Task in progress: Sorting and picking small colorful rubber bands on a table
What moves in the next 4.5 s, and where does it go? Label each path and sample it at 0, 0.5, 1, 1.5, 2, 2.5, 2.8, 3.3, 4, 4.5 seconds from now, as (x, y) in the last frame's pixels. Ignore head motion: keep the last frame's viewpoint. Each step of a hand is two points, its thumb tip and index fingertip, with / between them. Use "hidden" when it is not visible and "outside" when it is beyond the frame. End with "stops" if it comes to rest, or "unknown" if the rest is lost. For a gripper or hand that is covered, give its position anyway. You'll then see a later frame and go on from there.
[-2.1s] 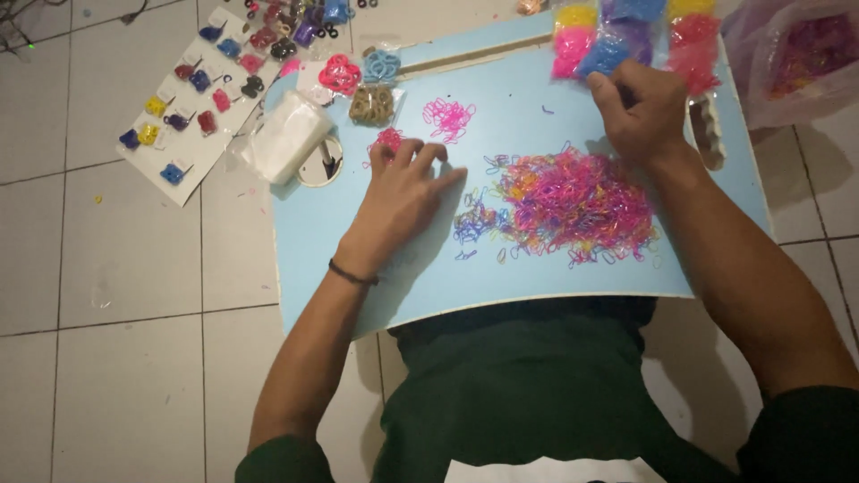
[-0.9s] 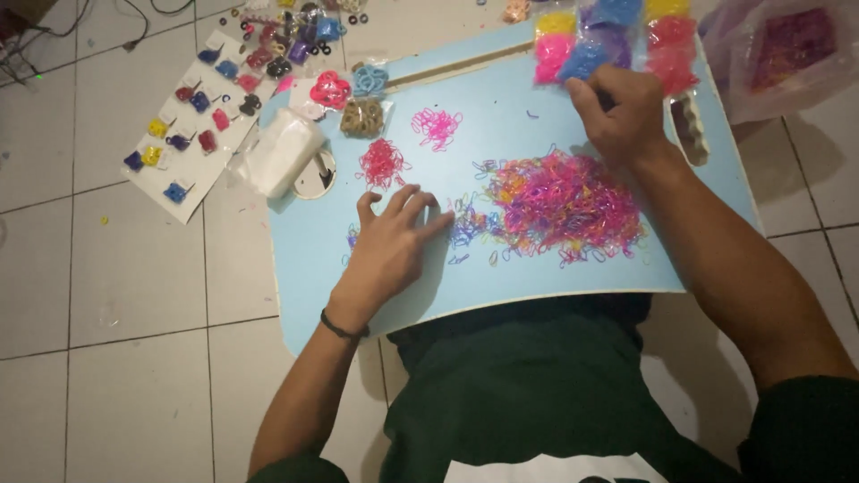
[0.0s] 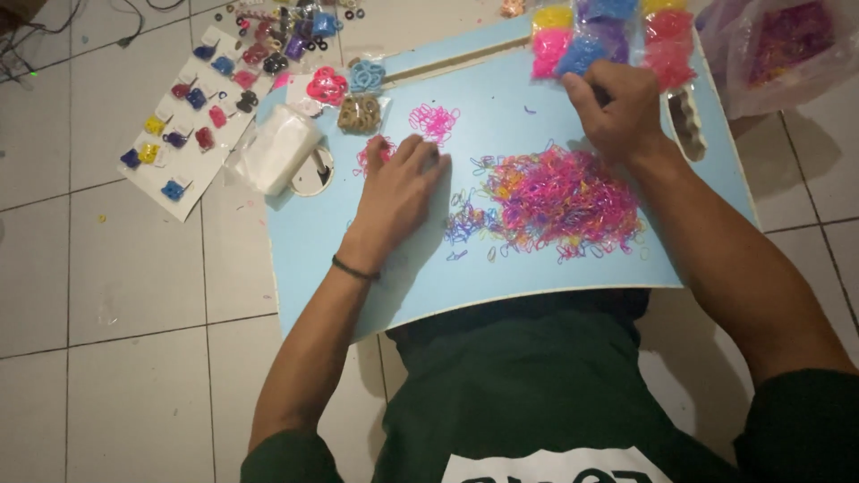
left hand: (428, 180)/(444, 157) (424, 174)/(445, 155) (357, 110)/(364, 73) (312, 118)/(312, 93) (352, 132)/(361, 102) (353, 126)/(359, 106) (352, 127)/(356, 107) (351, 130)/(351, 110) stops
right hand: (571, 80)/(590, 108) (571, 81)/(590, 107) (577, 84)/(597, 110) (562, 96)/(570, 99) (537, 144)/(509, 135) (497, 175)/(469, 164) (521, 189)/(486, 184) (491, 251)/(456, 242) (472, 253)/(452, 251) (509, 227)/(486, 215)

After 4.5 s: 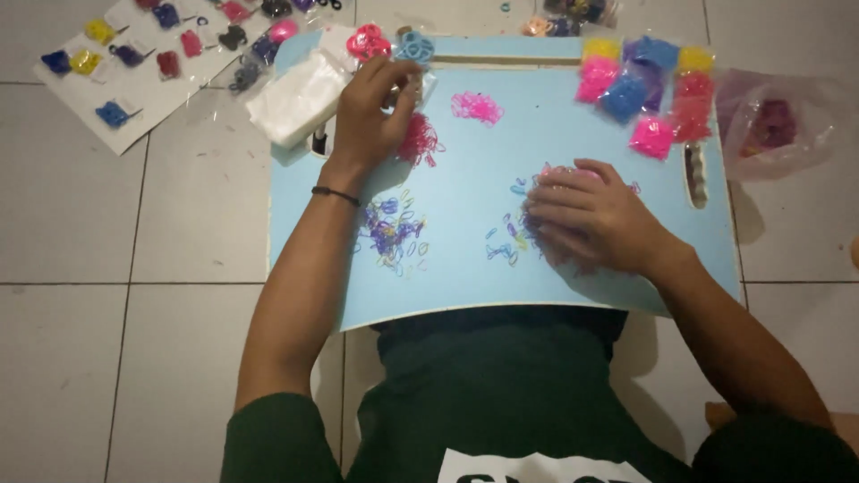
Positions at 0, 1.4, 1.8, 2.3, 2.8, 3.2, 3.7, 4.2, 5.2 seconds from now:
small pile of blue and purple rubber bands: (393, 232) (393, 232) (408, 243) (401, 231) (410, 223) (413, 227) (399, 210) (415, 235) (421, 236)
left hand: (410, 90)/(417, 74) (392, 63)/(399, 36) (392, 227)/(416, 214) (396, 249)/(423, 238) (403, 249)/(436, 235) (422, 255)/(440, 234) (436, 263)/(444, 237) (422, 250)/(430, 223) (400, 230)/(415, 204)
right hand: (542, 230)/(525, 214) (710, 34)/outside (469, 250)/(444, 246) (459, 248)/(435, 244) (477, 246)/(449, 245) (489, 243)/(459, 238) (498, 183)/(465, 173) (510, 142)/(484, 131) (470, 170)/(447, 172)

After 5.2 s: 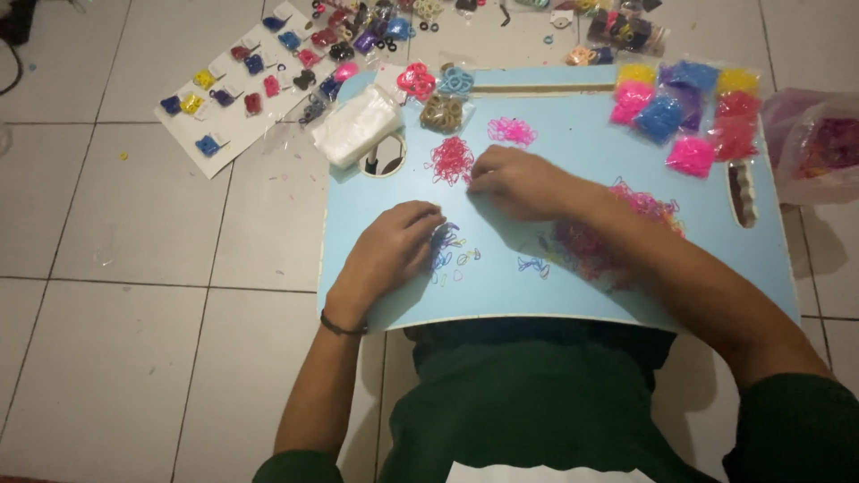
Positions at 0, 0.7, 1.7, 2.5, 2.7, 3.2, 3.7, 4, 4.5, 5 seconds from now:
large pile of multicolored rubber bands: (613, 237) (613, 237) (613, 237) (605, 228) (586, 222) (603, 225) stops
small pile of blue and purple rubber bands: (446, 247) (434, 247) (434, 247) (434, 247) (434, 247) (434, 247) (421, 245) (404, 244) hidden hidden
left hand: (426, 241)/(441, 218) (426, 192)/(436, 185) (427, 147)/(429, 151) (427, 149)/(435, 144) (425, 149)/(435, 144) (424, 145)/(436, 140) (418, 146)/(433, 131) stops
right hand: (495, 189)/(474, 191) (493, 176)/(485, 183) (508, 164)/(488, 168) (592, 277)/(604, 187) (578, 242)/(573, 195) (556, 231)/(539, 201) (456, 295)/(423, 234) (406, 293)/(388, 250) (423, 289)/(410, 238) (428, 302)/(405, 255)

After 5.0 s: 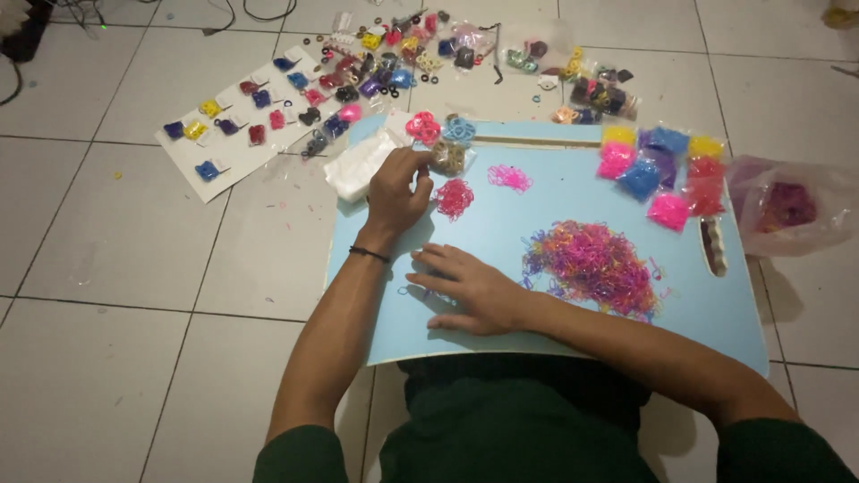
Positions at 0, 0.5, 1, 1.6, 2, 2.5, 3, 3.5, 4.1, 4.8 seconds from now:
large pile of multicolored rubber bands: (592, 268) (592, 268) (592, 268) (592, 268) (592, 268) (592, 268) (592, 268) (601, 267) (562, 252) (563, 248)
small pile of blue and purple rubber bands: hidden hidden (422, 285) (429, 281) (435, 277) (442, 272) (444, 262) stops
left hand: (423, 172)/(435, 166) (423, 172)/(434, 166) (420, 173)/(432, 166) (420, 175)/(431, 168) (423, 176)/(435, 166) (420, 174)/(428, 159) (418, 176)/(427, 159) (420, 176)/(432, 158) (430, 179)/(446, 163) (510, 286)/(526, 262)
right hand: (428, 325)/(407, 279) (413, 298)/(400, 281) (422, 330)/(395, 298) (432, 312)/(407, 288) (415, 290)/(418, 284) (477, 279)/(463, 264) (488, 287)/(473, 277) (525, 259)/(513, 248) (575, 264)/(571, 230) (560, 277)/(555, 243)

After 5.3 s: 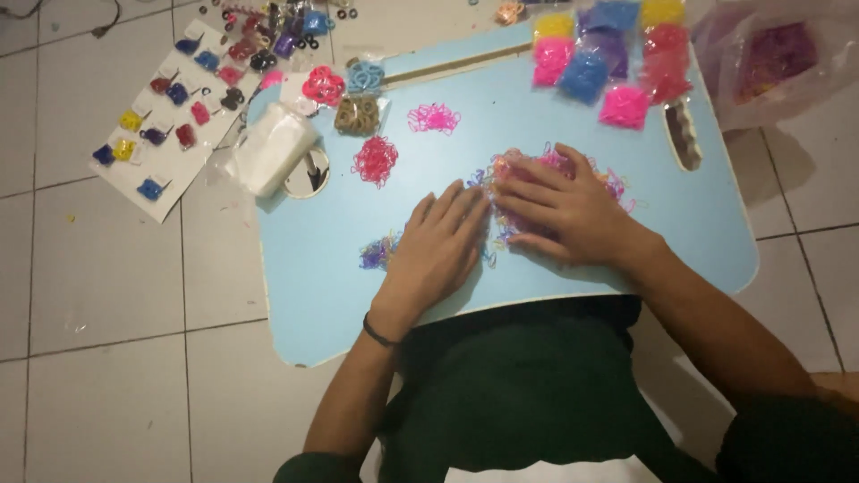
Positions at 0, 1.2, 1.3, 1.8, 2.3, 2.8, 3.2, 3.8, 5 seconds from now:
large pile of multicolored rubber bands: (544, 192) (546, 227) stops
left hand: (474, 241)/(490, 201) (460, 232)/(470, 198) (459, 232)/(469, 198) (449, 229)/(461, 193) (444, 231)/(458, 196) (452, 224)/(465, 196) (448, 223)/(458, 194) (439, 216)/(449, 188) (445, 233)/(459, 197)
right hand: (512, 238)/(496, 200) (507, 197)/(475, 188) (508, 195)/(483, 186) (506, 197)/(470, 187) (507, 195)/(484, 191) (506, 199)/(485, 199) (504, 199)/(486, 198) (496, 210)/(479, 206) (495, 206)/(480, 199)

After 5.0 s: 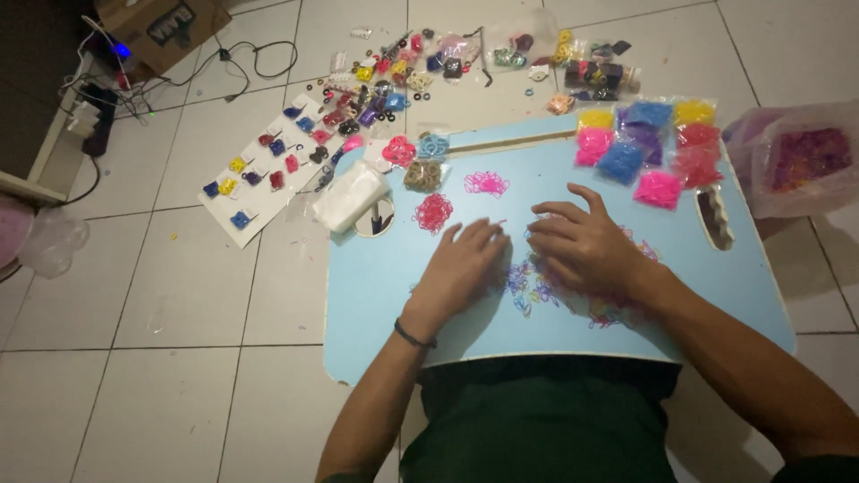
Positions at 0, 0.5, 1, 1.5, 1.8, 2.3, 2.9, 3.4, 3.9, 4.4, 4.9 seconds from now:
left hand: (491, 272)/(507, 241) (494, 299)/(507, 276) (482, 289)/(488, 273) (487, 300)/(500, 284) (496, 281)/(514, 251) (498, 283)/(511, 264) (508, 258)/(511, 250) (491, 231)/(495, 226) (474, 240)/(480, 229) (488, 291)/(495, 272) (486, 295)/(496, 277)
right hand: (540, 252)/(527, 244) (542, 258)/(535, 249) (543, 245)/(532, 230) (547, 229)/(540, 226) (549, 228)/(543, 221) (556, 224)/(545, 218) stops

